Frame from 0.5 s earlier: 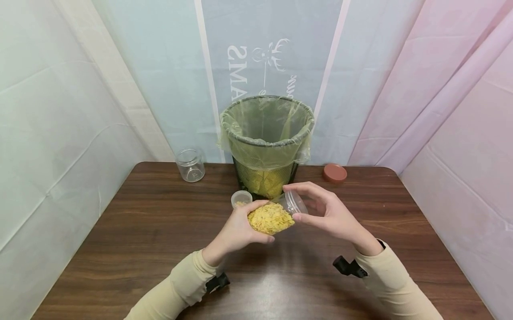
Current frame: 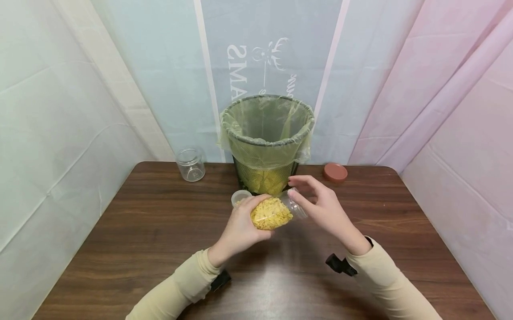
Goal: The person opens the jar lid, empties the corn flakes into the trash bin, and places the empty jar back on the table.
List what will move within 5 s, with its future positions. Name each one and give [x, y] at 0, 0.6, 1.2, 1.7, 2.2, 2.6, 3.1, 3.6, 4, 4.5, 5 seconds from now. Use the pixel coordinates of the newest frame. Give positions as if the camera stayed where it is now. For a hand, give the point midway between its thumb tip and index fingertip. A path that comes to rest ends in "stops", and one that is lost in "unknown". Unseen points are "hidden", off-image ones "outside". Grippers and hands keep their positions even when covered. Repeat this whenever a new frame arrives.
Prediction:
clear plastic jar lid: [297, 204] [294, 198] [294, 200] [294, 201] [293, 199] [293, 197] [295, 201] [296, 203] [298, 203] [303, 197] [314, 190]
left hand: [276, 217] [274, 215] [276, 221] [277, 222] [275, 216] [275, 218] [278, 224] [281, 227] [283, 230] [282, 229] [279, 222]
right hand: [293, 187] [290, 192] [290, 199] [293, 198] [293, 192] [292, 194] [294, 200] [293, 203] [296, 203] [300, 197] [311, 190]

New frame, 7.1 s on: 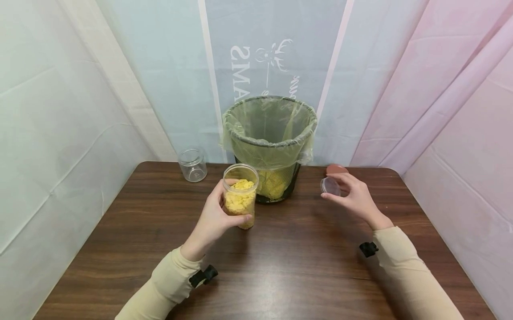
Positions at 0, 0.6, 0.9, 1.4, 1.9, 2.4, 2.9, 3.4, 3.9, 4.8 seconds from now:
tall clear plastic jar: [240, 190] [232, 190] [229, 190] [226, 193] [222, 193] [219, 191] [218, 190] [218, 191] [218, 190] [213, 176]
clear plastic jar lid: [331, 187] [334, 187] [334, 187] [336, 187] [338, 187] [339, 187] [339, 188] [339, 189] stops
left hand: [249, 201] [242, 200] [238, 200] [236, 204] [233, 203] [230, 201] [229, 201] [228, 201] [229, 201] [223, 185]
right hand: [331, 186] [333, 186] [333, 186] [335, 186] [338, 187] [341, 187] [342, 189] [343, 191] [341, 190] [335, 168]

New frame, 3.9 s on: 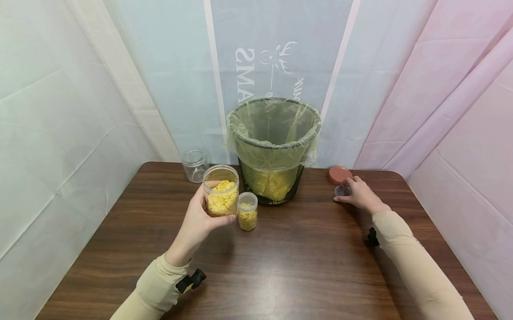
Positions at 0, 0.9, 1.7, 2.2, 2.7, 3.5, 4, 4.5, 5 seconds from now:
tall clear plastic jar: [221, 191] [217, 177] [217, 161] [221, 149] [226, 135] [229, 114] [232, 103] [236, 97] [245, 96]
left hand: [232, 202] [227, 186] [228, 170] [230, 160] [234, 145] [231, 124] [234, 114] [235, 104] [244, 103]
right hand: [344, 193] [338, 171] [335, 136] [327, 123] [320, 122] [321, 127] stops

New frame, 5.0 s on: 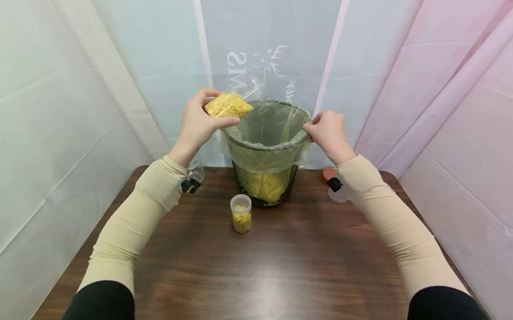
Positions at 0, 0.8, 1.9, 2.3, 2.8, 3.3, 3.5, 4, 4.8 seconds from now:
tall clear plastic jar: [235, 100] [237, 107] [239, 109] stops

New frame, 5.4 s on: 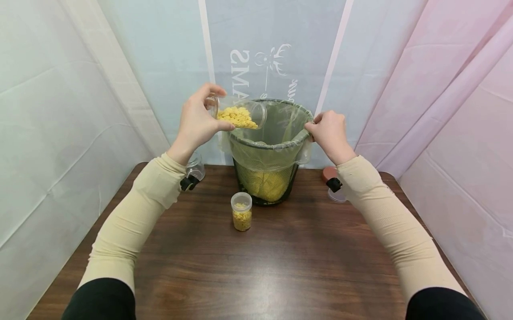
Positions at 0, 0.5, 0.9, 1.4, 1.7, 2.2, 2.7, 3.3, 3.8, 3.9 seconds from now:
left hand: [232, 110] [233, 110] [233, 109] [233, 108] [234, 106] [235, 104] [238, 99] [236, 97] [239, 99] [241, 100]

